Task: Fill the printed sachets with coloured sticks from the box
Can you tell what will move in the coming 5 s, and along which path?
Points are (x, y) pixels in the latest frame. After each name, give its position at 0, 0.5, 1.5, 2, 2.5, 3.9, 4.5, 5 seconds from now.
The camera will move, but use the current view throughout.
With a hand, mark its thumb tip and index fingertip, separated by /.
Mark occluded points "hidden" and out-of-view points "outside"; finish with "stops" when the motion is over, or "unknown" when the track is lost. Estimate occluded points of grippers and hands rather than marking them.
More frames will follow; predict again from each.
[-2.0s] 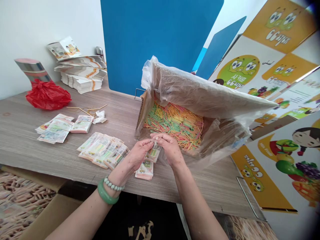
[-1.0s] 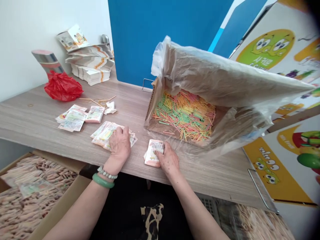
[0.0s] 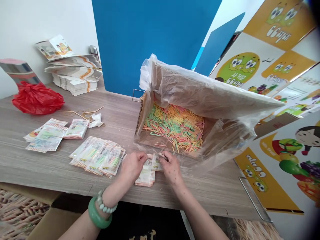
printed sachet: (147, 162) (138, 153) (146, 160) (147, 160) (149, 154) (149, 162) (149, 167) (149, 170)
bunch of coloured sticks: hidden hidden hidden hidden (167, 131) (169, 134) (161, 142) (159, 146)
right hand: (159, 157)/(160, 159) (155, 139)/(152, 137) (171, 129)/(169, 130) unknown

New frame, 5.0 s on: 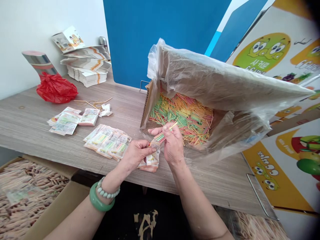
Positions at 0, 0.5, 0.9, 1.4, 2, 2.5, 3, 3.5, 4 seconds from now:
printed sachet: (152, 154) (153, 152) (151, 147) (127, 144) (127, 146) (121, 147) stops
printed sachet: hidden hidden hidden hidden hidden (142, 148) (144, 150) (148, 151) (147, 152)
bunch of coloured sticks: (163, 134) (159, 136) (151, 144) hidden hidden hidden hidden hidden hidden
left hand: (158, 149)/(152, 153) (160, 143)/(158, 148) (156, 135)/(158, 135) (128, 136)/(129, 142) (129, 141)/(129, 144) (145, 139)/(143, 140) (151, 141)/(149, 143) stops
right hand: (165, 126)/(165, 128) (157, 133)/(156, 136) (156, 132)/(152, 129) (150, 145)/(145, 142) (146, 153)/(143, 150) (179, 135)/(178, 133) (181, 135)/(179, 136) (177, 133)/(172, 127) (188, 119)/(186, 119)

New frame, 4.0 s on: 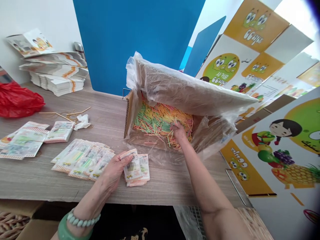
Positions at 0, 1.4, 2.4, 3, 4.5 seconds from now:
printed sachet: (131, 165) (169, 136) (149, 146) (154, 147) (158, 148)
bunch of coloured sticks: hidden hidden (168, 130) (162, 136) (167, 136)
left hand: (137, 155)/(137, 155) (171, 132)/(169, 131) (157, 144)/(153, 144) (160, 148)/(154, 150) (164, 147)/(157, 151)
right hand: (172, 125)/(170, 125) (156, 134)/(153, 131) (168, 129)/(167, 130) (166, 124)/(165, 128) (172, 126)/(171, 130)

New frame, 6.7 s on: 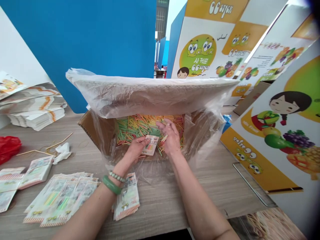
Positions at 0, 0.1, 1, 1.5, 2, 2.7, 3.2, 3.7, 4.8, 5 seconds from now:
printed sachet: (150, 145) (153, 148) (151, 156) (154, 160) (152, 162) (125, 155) (94, 193) (89, 191) (78, 198) (78, 198)
printed sachet: hidden hidden hidden hidden hidden hidden hidden hidden (148, 180) (132, 175)
bunch of coloured sticks: (163, 139) (163, 139) (162, 145) (160, 148) (153, 156) hidden hidden hidden hidden hidden
left hand: (154, 139)/(153, 140) (157, 142)/(156, 143) (155, 152)/(152, 156) (160, 154)/(158, 156) (157, 156)/(156, 157) (126, 151)/(130, 149) (93, 190)/(99, 192) (89, 191)/(92, 182) (115, 180)/(124, 174) (131, 173)/(135, 168)

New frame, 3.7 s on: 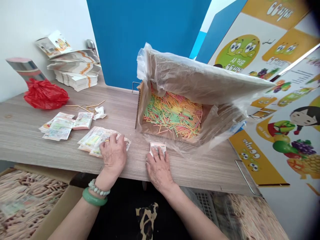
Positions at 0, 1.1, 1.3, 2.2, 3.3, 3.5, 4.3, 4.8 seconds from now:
printed sachet: (124, 143) (117, 145) stops
printed sachet: hidden (170, 146) (159, 139) (150, 133) (157, 118) (150, 122) (165, 117) (163, 114)
left hand: (125, 142)/(124, 138) (142, 141)/(147, 140) (161, 137)/(160, 137) (157, 130)/(155, 133) (161, 118)/(161, 116) (155, 121)/(155, 120) (167, 117)/(168, 114) (169, 115)/(168, 114)
right hand: (147, 163)/(145, 155) (176, 147)/(172, 150) (167, 137)/(164, 143) unknown

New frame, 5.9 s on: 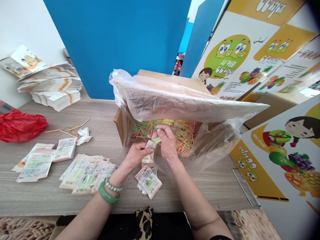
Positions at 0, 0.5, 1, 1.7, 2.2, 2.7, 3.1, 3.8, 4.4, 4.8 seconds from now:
printed sachet: (149, 152) (150, 153) (150, 150) (154, 155) (150, 155) (148, 155) (150, 154) (135, 167) (109, 178) (98, 180)
bunch of coloured sticks: (155, 141) (154, 145) (157, 142) (154, 145) (157, 144) (157, 144) (153, 148) hidden hidden hidden
left hand: (155, 150)/(151, 152) (154, 147)/(152, 152) (152, 141)/(152, 147) (157, 151)/(155, 154) (155, 149)/(152, 152) (154, 150)/(148, 155) (155, 150)/(151, 154) (139, 158)/(142, 158) (103, 166)/(106, 161) (131, 170)/(134, 173)
right hand: (159, 129)/(158, 128) (153, 135)/(148, 132) (158, 133)/(154, 128) (153, 135)/(150, 132) (158, 136)/(153, 133) (159, 135)/(155, 134) (152, 139)/(147, 137) (141, 163)/(144, 167) (156, 178)/(156, 177) (161, 174)/(159, 177)

